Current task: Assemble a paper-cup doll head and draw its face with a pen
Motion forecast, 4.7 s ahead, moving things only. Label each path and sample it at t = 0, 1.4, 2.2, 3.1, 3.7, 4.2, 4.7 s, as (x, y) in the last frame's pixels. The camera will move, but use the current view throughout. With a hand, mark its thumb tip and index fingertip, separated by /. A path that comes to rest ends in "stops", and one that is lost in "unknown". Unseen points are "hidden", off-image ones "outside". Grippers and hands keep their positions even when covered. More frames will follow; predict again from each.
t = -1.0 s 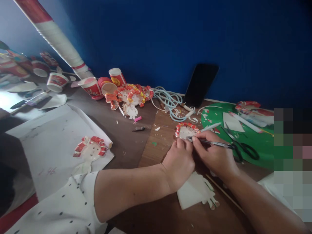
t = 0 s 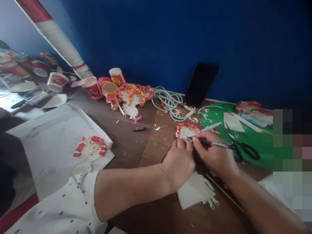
black pen: (211, 142) (211, 142) (220, 143) (212, 143) stops
left hand: (191, 156)/(193, 141) (191, 156)/(193, 141) (191, 157)/(189, 146) (190, 155)/(190, 142) stops
right hand: (194, 138)/(194, 138) (194, 138)/(195, 139) (199, 136)/(199, 135) (195, 139)/(196, 139) stops

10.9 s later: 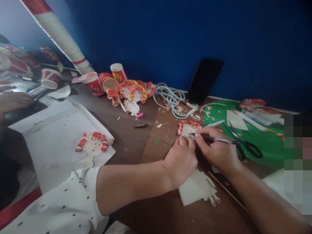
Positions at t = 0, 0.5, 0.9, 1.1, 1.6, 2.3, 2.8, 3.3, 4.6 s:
paper doll head with red curled hair: (190, 129) (190, 128) (190, 128) (189, 128) (189, 128) (191, 129) (190, 129) (195, 126) (202, 117)
black pen: (214, 138) (213, 138) (213, 138) (213, 137) (213, 138) (223, 133) (211, 133) (214, 132) (227, 131)
left hand: (192, 152)/(193, 139) (193, 153)/(192, 140) (193, 153)/(193, 140) (193, 153)/(193, 140) (193, 153)/(192, 141) (190, 154)/(187, 148) (188, 153)/(186, 148) (194, 146)/(199, 137) unknown
right hand: (196, 135)/(197, 134) (197, 134)/(197, 134) (196, 134)/(197, 134) (196, 134)/(197, 134) (196, 134)/(197, 134) (212, 124)/(214, 113) (199, 131)/(206, 116) (204, 129)/(212, 113) (207, 125)/(211, 119)

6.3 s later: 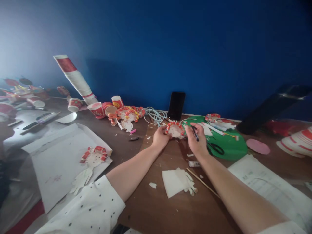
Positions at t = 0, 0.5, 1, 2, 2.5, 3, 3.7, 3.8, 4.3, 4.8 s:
paper doll head with red curled hair: (175, 130) (173, 132) (170, 135) (169, 138) stops
black pen: (195, 133) (199, 136) (199, 136) (189, 140) (185, 141) stops
left hand: (173, 134)/(168, 127) (171, 136)/(166, 128) (164, 138)/(166, 133) (169, 151)/(171, 148) stops
right hand: (186, 126)/(191, 124) (189, 126)/(188, 123) (186, 129)/(184, 125) (177, 138)/(177, 137) (175, 140)/(175, 138) stops

